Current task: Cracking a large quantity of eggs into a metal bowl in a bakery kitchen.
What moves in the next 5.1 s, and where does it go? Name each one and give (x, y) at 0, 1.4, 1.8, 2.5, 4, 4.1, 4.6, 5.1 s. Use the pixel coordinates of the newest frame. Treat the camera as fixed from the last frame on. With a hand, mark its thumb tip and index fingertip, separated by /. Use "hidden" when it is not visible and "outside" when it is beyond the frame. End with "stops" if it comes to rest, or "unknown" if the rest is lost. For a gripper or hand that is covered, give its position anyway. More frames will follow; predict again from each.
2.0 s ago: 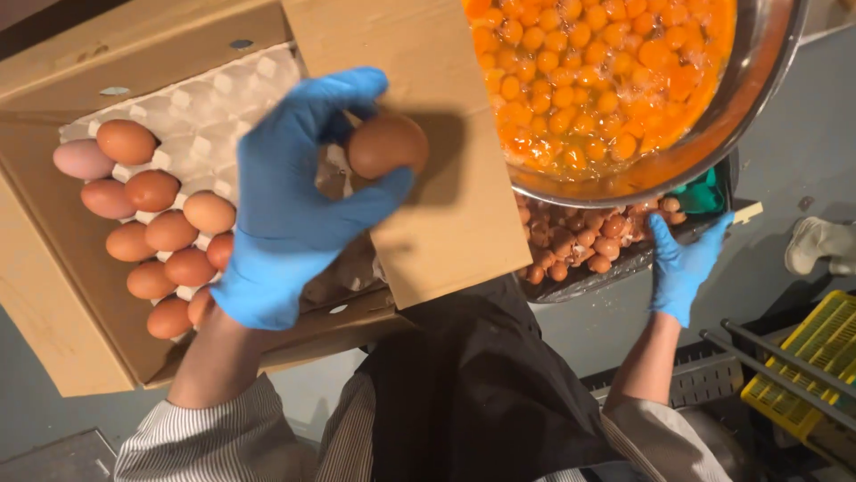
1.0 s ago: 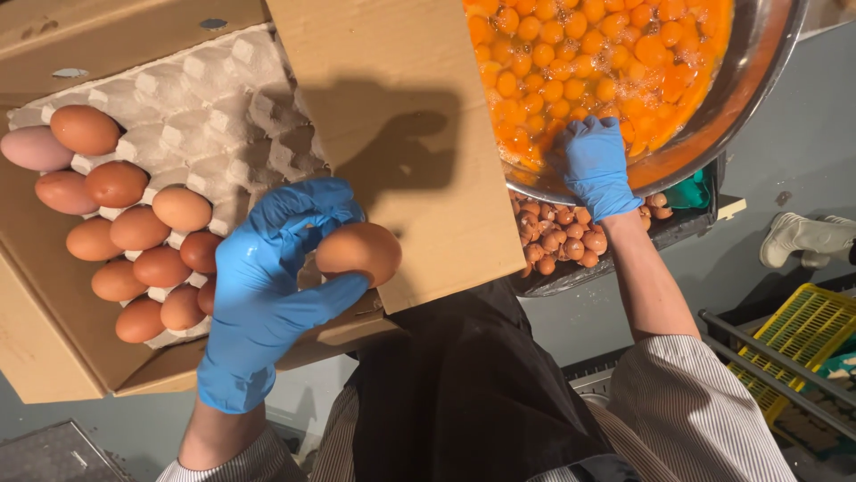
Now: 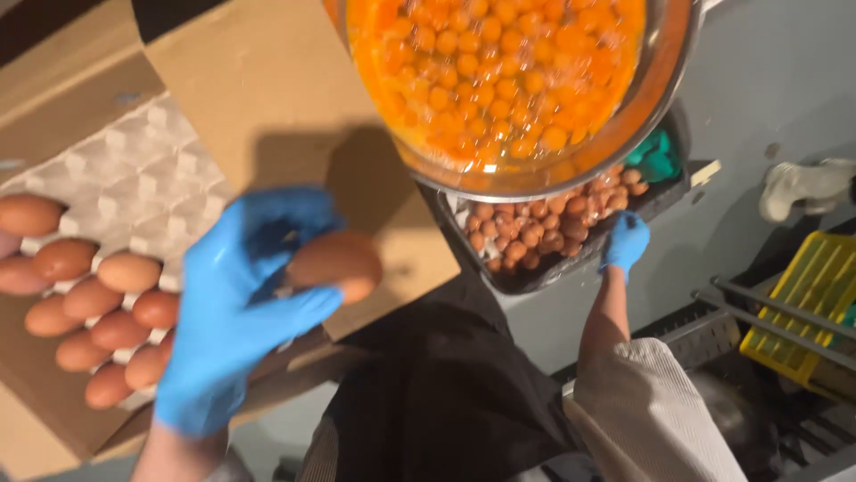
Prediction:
brown egg: (334, 266) (580, 105) (628, 94) hidden hidden hidden hidden hidden
light tan egg: (128, 272) (128, 272) (87, 253) (571, 164) (667, 190) hidden hidden hidden
reddish brown egg: (156, 309) (156, 309) (156, 309) hidden (83, 372) (87, 374) (106, 397) (108, 398)
left hand: (342, 286)/(317, 204) (153, 269)/(117, 231) (133, 259)/(81, 229) (217, 238)/(162, 187) (42, 394)/(51, 338) (37, 405)/(61, 347) (65, 413)/(100, 372) (68, 390)/(104, 346)
right hand: (616, 205)/(619, 202) (551, 104)/(583, 97) (605, 90)/(641, 62) (553, 167)/(587, 148) (642, 184)/(688, 171) (650, 188)/(700, 174) (584, 149)/(562, 135) (586, 149)/(560, 140)

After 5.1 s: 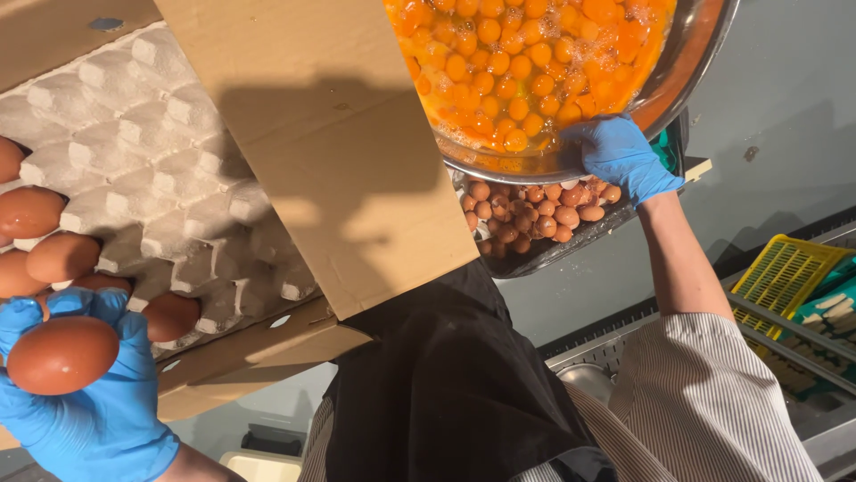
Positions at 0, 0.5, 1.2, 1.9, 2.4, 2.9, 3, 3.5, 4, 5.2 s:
reddish brown egg: (63, 355) (76, 339) (160, 272) (591, 133) (610, 86) (620, 44) (624, 42) hidden hidden hidden
dark brown egg: (170, 317) (170, 317) (170, 317) (170, 317) (170, 317) (147, 287) (132, 282) (246, 207) (588, 168) hidden
brown egg: (7, 159) (7, 159) (7, 159) (7, 159) (7, 159) (7, 159) (7, 159) (7, 159) (7, 159) (554, 164)
left hand: (18, 343)/(63, 299) (25, 342)/(72, 299) (77, 288)/(111, 286) (599, 151)/(589, 56) (139, 261)/(102, 230) (173, 304)/(148, 262) (163, 295)/(139, 255) (297, 257)/(238, 126) (398, 147)/(358, 51) (153, 118)/(65, 59)
right hand: (589, 144)/(564, 133) (608, 167)/(588, 144) (599, 183)/(623, 152) (557, 155)/(588, 106) (581, 92)/(608, 80) (601, 23)/outside (604, 22)/outside (625, 162)/(697, 144) (570, 172)/(602, 160) (552, 146)/(578, 132)

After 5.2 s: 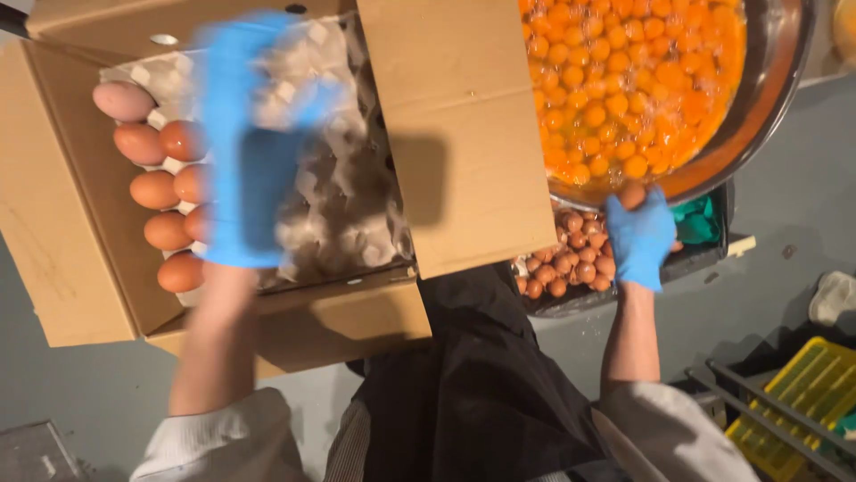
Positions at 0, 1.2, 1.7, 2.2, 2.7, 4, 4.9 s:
glossy brown egg: (182, 139) (655, 193) (675, 91) (666, 227) hidden hidden hidden
brown egg: (193, 183) (193, 183) (181, 190) (277, 178) (607, 209) (698, 183) hidden
reddish brown egg: (198, 224) (198, 224) (198, 224) (198, 224) (198, 224) (160, 195) (628, 158)
brown egg: (224, 267) (224, 267) (224, 267) (224, 267) (224, 267) (224, 267) (213, 281)
left hand: (335, 100)/(296, 45) (466, 134)/(439, 64) (188, 218)/(169, 180) (284, 199)/(267, 147) (616, 212)/(614, 155) (183, 223)/(136, 185) (227, 285)/(204, 251)
right hand: (619, 185)/(645, 176) (632, 182)/(665, 175) (644, 79)/(661, 106) (653, 208)/(664, 210) (581, 207)/(637, 172) (687, 178)/(683, 179) (600, 153)/(619, 157)

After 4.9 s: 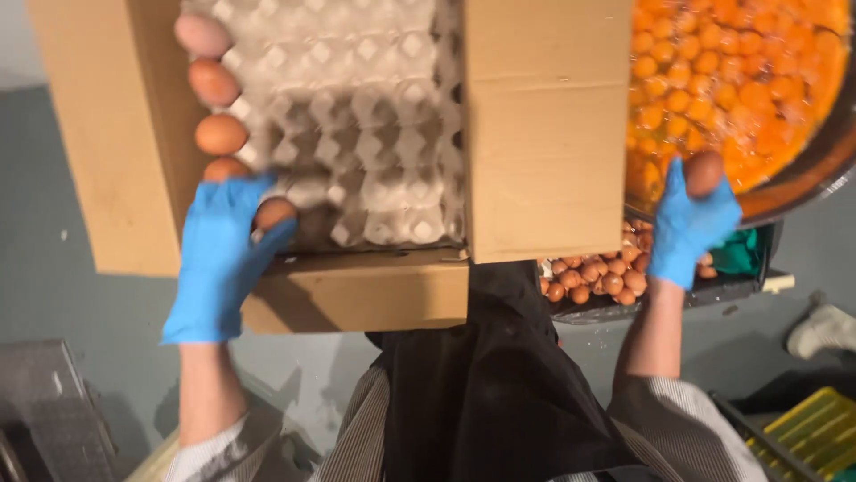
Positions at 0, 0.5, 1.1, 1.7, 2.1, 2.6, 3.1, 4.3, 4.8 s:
reddish brown egg: (704, 173) (743, 254) hidden hidden hidden hidden hidden hidden hidden
brown egg: (276, 216) (354, 169) (681, 214) (779, 137) (808, 258) hidden hidden hidden hidden
pale pink egg: (202, 35) (202, 35) (202, 35) (210, 31) (280, 24) (693, 208) (735, 216) (744, 255) hidden
pinkish brown egg: (213, 82) (213, 82) (213, 82) (213, 82) (213, 82) (213, 82) hidden (381, 74) (733, 249)
left hand: (285, 223)/(271, 184) (360, 200)/(335, 131) (441, 129)/(407, 89) (198, 48)/(179, 32) (276, 72)/(259, 19) (694, 242)/(725, 141) (331, 77)/(303, 31) (393, 105)/(369, 56) (734, 279)/(777, 178)
right hand: (676, 162)/(694, 171) (726, 243)/(786, 241) (665, 211)/(699, 211) (740, 136)/(830, 111) (809, 263)/(788, 256) (703, 249)/(812, 225) (700, 202)/(722, 216) (717, 239)/(739, 227) (672, 236)/(771, 220)

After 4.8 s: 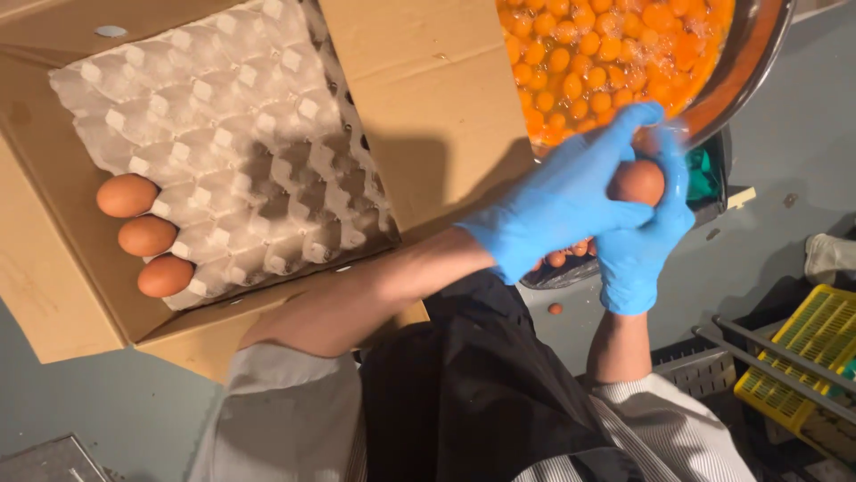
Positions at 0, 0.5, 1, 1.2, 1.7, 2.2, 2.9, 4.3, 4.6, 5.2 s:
pinkish brown egg: (638, 183) (664, 126) (674, 160) (672, 226) hidden hidden hidden hidden hidden hidden
orange-brown egg: (127, 195) (143, 172) (167, 135) (361, 128) (616, 188) (625, 119) hidden hidden hidden hidden
brown egg: (147, 236) (147, 236) (147, 236) (147, 236) (147, 236) (141, 244) (350, 204) hidden hidden hidden
brown egg: (166, 276) (166, 276) (166, 276) (166, 276) (166, 276) (166, 276) (166, 276) (352, 210) (470, 188) (621, 160)
left hand: (648, 212)/(660, 106) (154, 178)/(133, 146) (192, 159)/(146, 119) (393, 179)/(353, 88) (588, 207)/(595, 95) (163, 253)/(124, 222) (376, 263)/(343, 160) (379, 244)/(368, 171) (558, 163)/(607, 83) (314, 208)/(312, 151)
right hand: (593, 184)/(671, 147) (635, 130)/(671, 114) (655, 160)/(693, 133) (657, 208)/(683, 195) (591, 188)/(638, 159) (608, 114)/(623, 113) (616, 218)/(721, 198) (603, 218)/(732, 170) (522, 197)/(566, 140) (608, 163)/(618, 137)

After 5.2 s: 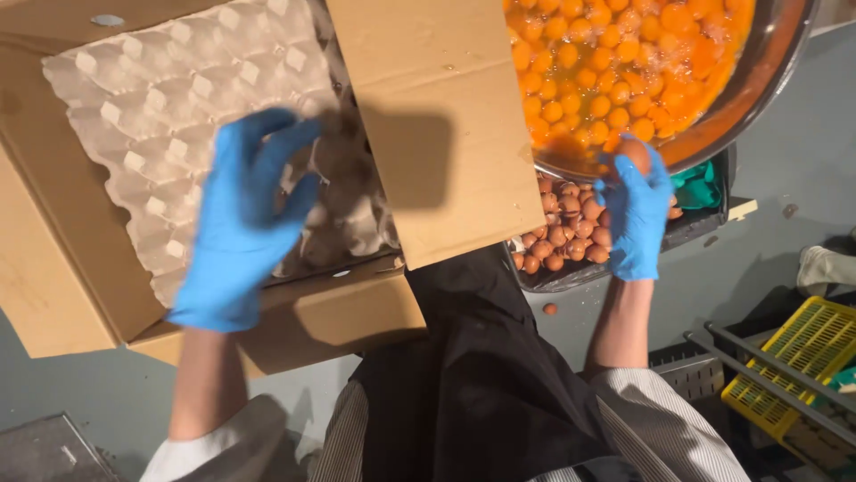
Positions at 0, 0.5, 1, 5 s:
brown egg: (633, 157) (664, 157) (743, 185) hidden
grey pulp egg tray: (225, 154) (225, 154) (228, 166) outside
left hand: (325, 191)/(325, 133) (289, 260)/(285, 198) (380, 167)/(376, 151) outside
right hand: (619, 159)/(630, 134) (654, 160)/(664, 151) (727, 166)/(733, 160) unknown

